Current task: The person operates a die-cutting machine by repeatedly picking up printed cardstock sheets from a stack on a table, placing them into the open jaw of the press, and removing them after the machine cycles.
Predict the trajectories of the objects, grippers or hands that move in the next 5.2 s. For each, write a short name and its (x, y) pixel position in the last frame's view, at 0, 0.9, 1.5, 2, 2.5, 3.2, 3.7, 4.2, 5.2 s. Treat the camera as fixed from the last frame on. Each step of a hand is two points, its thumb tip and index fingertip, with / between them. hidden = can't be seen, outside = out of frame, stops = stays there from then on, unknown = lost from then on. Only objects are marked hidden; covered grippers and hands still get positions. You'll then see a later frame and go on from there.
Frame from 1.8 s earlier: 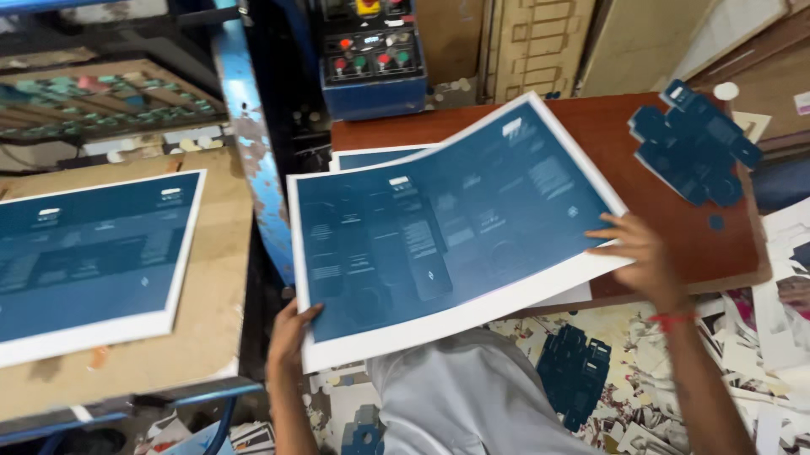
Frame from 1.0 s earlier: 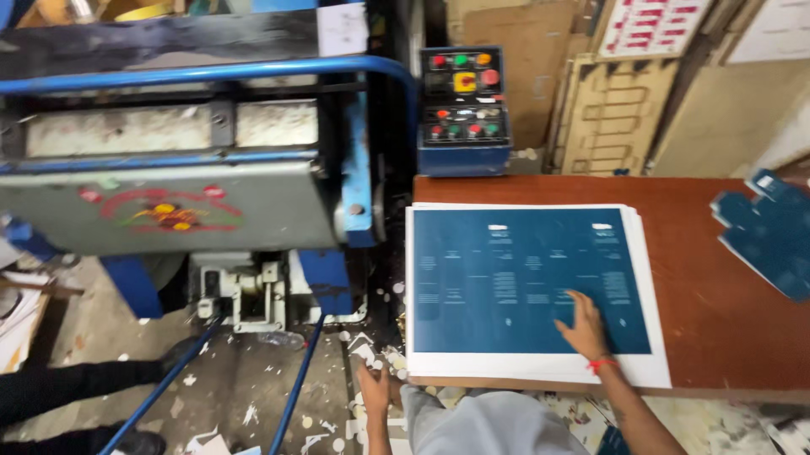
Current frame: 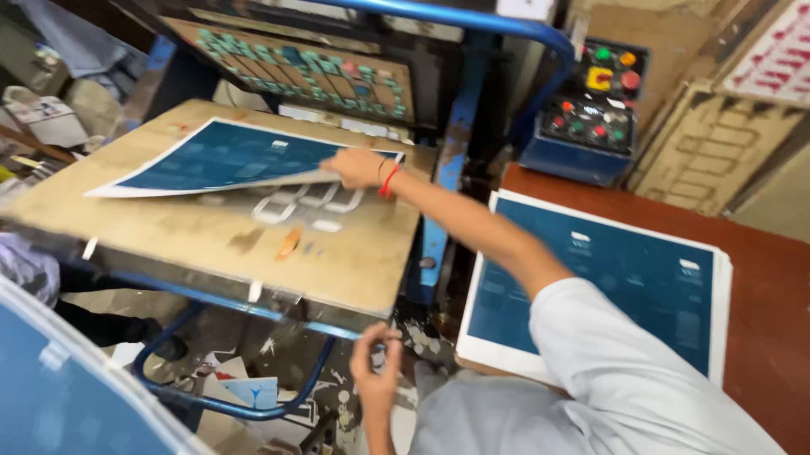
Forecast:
blue printed cardstock sheet: (240, 162) (605, 317) (591, 314) (591, 314) (591, 314) hidden hidden hidden hidden
blue printed cardstock sheet: (57, 392) (57, 392) hidden hidden (232, 154) (668, 331) (639, 324) (605, 309) (605, 309)
blue printed cardstock sheet: hidden hidden hidden hidden (79, 389) (79, 389) hidden hidden (471, 187)
left hand: (394, 344)/(384, 328) (492, 322)/(488, 296) (465, 349)/(453, 334) (383, 401)/(383, 392) (376, 345)/(379, 331) (481, 350)/(468, 327) (480, 339)/(461, 327) (404, 373)/(401, 371) (255, 385)/(288, 334)
right hand: (353, 185)/(330, 175) (727, 445)/(722, 411) (666, 386)/(671, 370) (423, 117)/(419, 103) (381, 160)/(364, 148) (787, 445)/(773, 420) (686, 427)/(693, 410) (560, 294)/(551, 286) (630, 194)/(594, 179)

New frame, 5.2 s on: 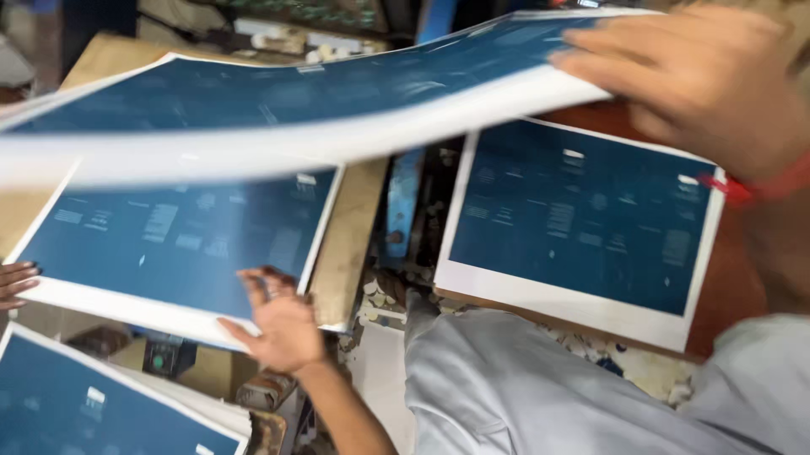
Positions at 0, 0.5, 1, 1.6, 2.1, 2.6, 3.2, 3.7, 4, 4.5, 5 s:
blue printed cardstock sheet: (316, 101) (682, 236) (632, 240) (578, 191) (578, 191) hidden hidden hidden hidden hidden hidden
blue printed cardstock sheet: (177, 240) (177, 240) hidden hidden (182, 49) (550, 190) (616, 226) (604, 223) stops
blue printed cardstock sheet: hidden hidden hidden hidden (89, 366) (89, 366) hidden hidden hidden (161, 46) (598, 181)
left hand: (222, 324)/(247, 274) (461, 269)/(462, 261) (468, 280)/(457, 264) (373, 316)/(374, 311) (375, 279)/(380, 271) (290, 272)/(300, 241) (480, 262)/(461, 237) (469, 268)/(448, 238) (403, 289)/(387, 276) (399, 295)/(407, 302) (265, 287)/(309, 256)
right hand: (619, 90)/(571, 73) (771, 343)/(755, 343) (673, 340)/(679, 321) (437, 30)/(424, 20) (318, 66)/(304, 57) outside (676, 345)/(689, 305) (614, 267)/(615, 254) (481, 99)/(478, 89) (319, 72)/(302, 65) outside

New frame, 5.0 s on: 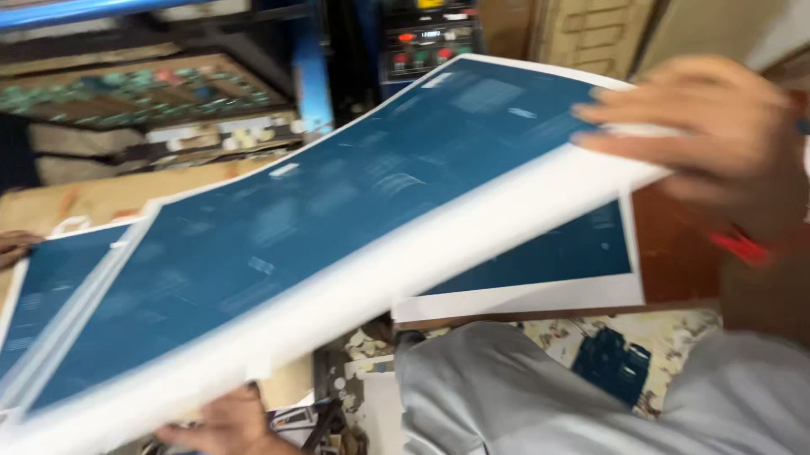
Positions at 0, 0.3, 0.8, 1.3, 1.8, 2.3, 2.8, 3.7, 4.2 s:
blue printed cardstock sheet: (342, 234) (551, 231) (524, 231) (502, 221) (502, 221) (502, 221) hidden hidden hidden
blue printed cardstock sheet: (57, 284) (57, 284) hidden hidden hidden (44, 253) (514, 214) stops
left hand: (190, 386)/(229, 342) (394, 300)/(382, 285) (418, 277)/(403, 260) (365, 360)/(368, 358) (316, 381)/(322, 369) (213, 396)/(242, 347) (394, 294)/(379, 279) (392, 329)/(375, 322) (332, 373)/(333, 368)
right hand: (657, 161)/(592, 142) (724, 260)/(694, 245) (620, 293)/(620, 277) (424, 175)/(407, 172) (186, 144)/(157, 123) (323, 151)/(273, 148) (682, 269)/(646, 257) (519, 232)/(512, 210) (228, 97)/(203, 55)

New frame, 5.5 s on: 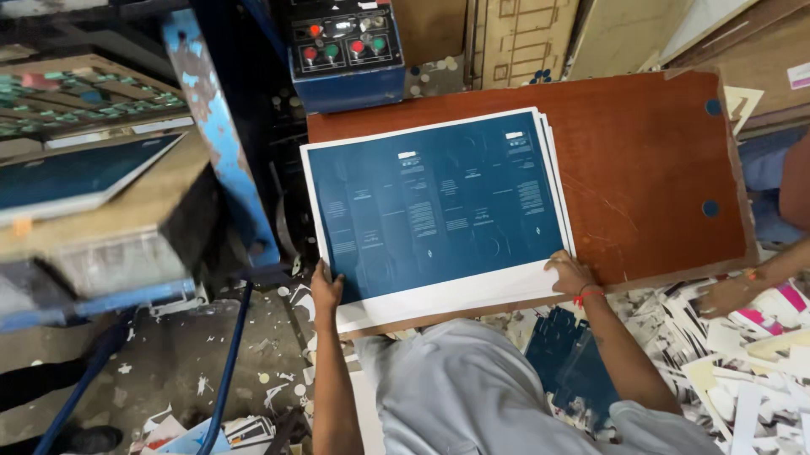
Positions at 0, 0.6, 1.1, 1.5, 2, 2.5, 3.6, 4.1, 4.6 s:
blue printed cardstock sheet: (437, 215) (414, 210) (414, 210) (414, 210) (414, 210) hidden hidden hidden hidden
blue printed cardstock sheet: (70, 179) (0, 197) outside outside (329, 235) (452, 214) (352, 237) stops
left hand: (344, 271)/(319, 252) (297, 327)/(276, 326) (258, 398)/(250, 392) (214, 362)/(214, 350) (157, 379)/(184, 354) (353, 293)/(337, 284) (254, 409)/(265, 405) (276, 351)/(282, 348) (361, 315)/(366, 314)
right hand: (554, 285)/(540, 264) (474, 240)/(463, 231) (72, 114)/(54, 102) (97, 183)/(58, 178) (572, 212)/(513, 196) (551, 301)/(546, 276) (14, 129)/outside (227, 344)/(215, 338) (399, 287)/(405, 291)

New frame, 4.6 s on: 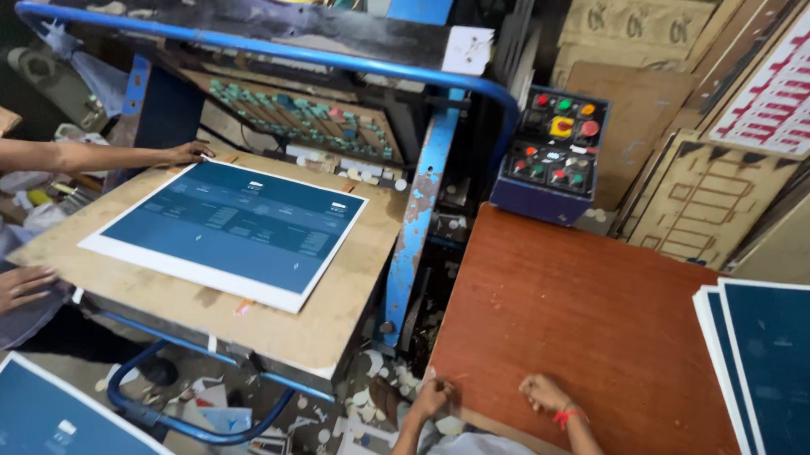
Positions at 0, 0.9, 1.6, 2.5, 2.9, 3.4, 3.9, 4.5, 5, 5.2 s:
blue printed cardstock sheet: (230, 227) hidden (230, 139) (552, 350) (568, 344) (551, 331) (551, 331) (551, 331) (551, 331) hidden
blue printed cardstock sheet: hidden hidden (9, 381) (9, 381) hidden hidden hidden (282, 184) (578, 348) (577, 337)
left hand: (453, 384)/(457, 386) (461, 394)/(464, 398) (352, 370)/(358, 364) (434, 348)/(434, 340) (460, 330)/(445, 311) (381, 355)/(382, 362) (308, 418)/(316, 413) (243, 379)/(282, 342) (447, 339)/(445, 325) (462, 324)/(451, 298)
right hand: (503, 379)/(505, 386) (526, 411)/(523, 411) (329, 171)/(321, 155) outside/(677, 454) outside/(639, 447) (529, 329)/(527, 316) (342, 127)/(337, 107) (474, 195)/(442, 179) outside/(699, 449) outside/(653, 450)

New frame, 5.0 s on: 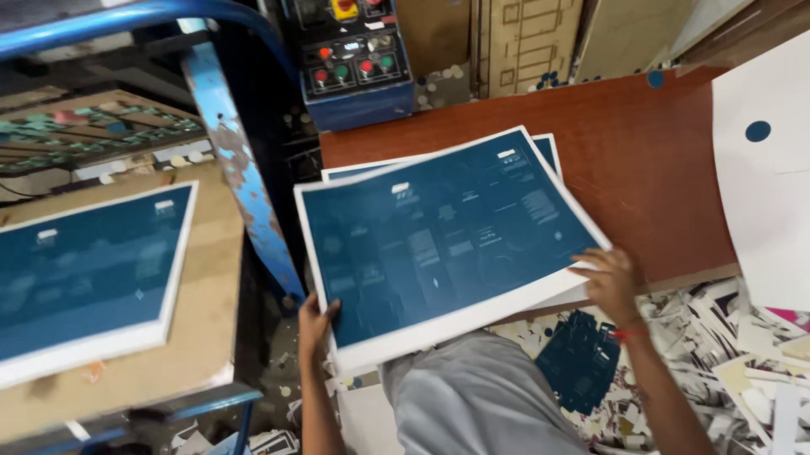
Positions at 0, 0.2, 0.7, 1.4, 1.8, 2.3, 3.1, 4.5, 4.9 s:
blue printed cardstock sheet: (443, 246) (448, 229) (452, 239) (408, 237) (408, 237) (408, 237) hidden hidden hidden
blue printed cardstock sheet: (76, 281) (76, 281) hidden hidden outside (408, 238) (450, 236) (324, 265) (324, 265)
blue printed cardstock sheet: hidden hidden hidden outside outside outside hidden outside (470, 194)
left hand: (338, 299)/(332, 287) (353, 271)/(330, 254) (376, 279)/(334, 255) (291, 379)/(285, 366) (211, 397)/(219, 363) (228, 371)/(228, 342) (367, 304)/(335, 279) outside/(134, 390) (221, 342)/(275, 311)
right hand: (591, 276)/(567, 269) (552, 300)/(546, 280) (538, 303)/(538, 288) (83, 160)/(42, 134) (102, 215)/(46, 210) (606, 217)/(560, 205) (541, 288)/(555, 254) (264, 168)/(185, 171) (651, 247)/(641, 252)

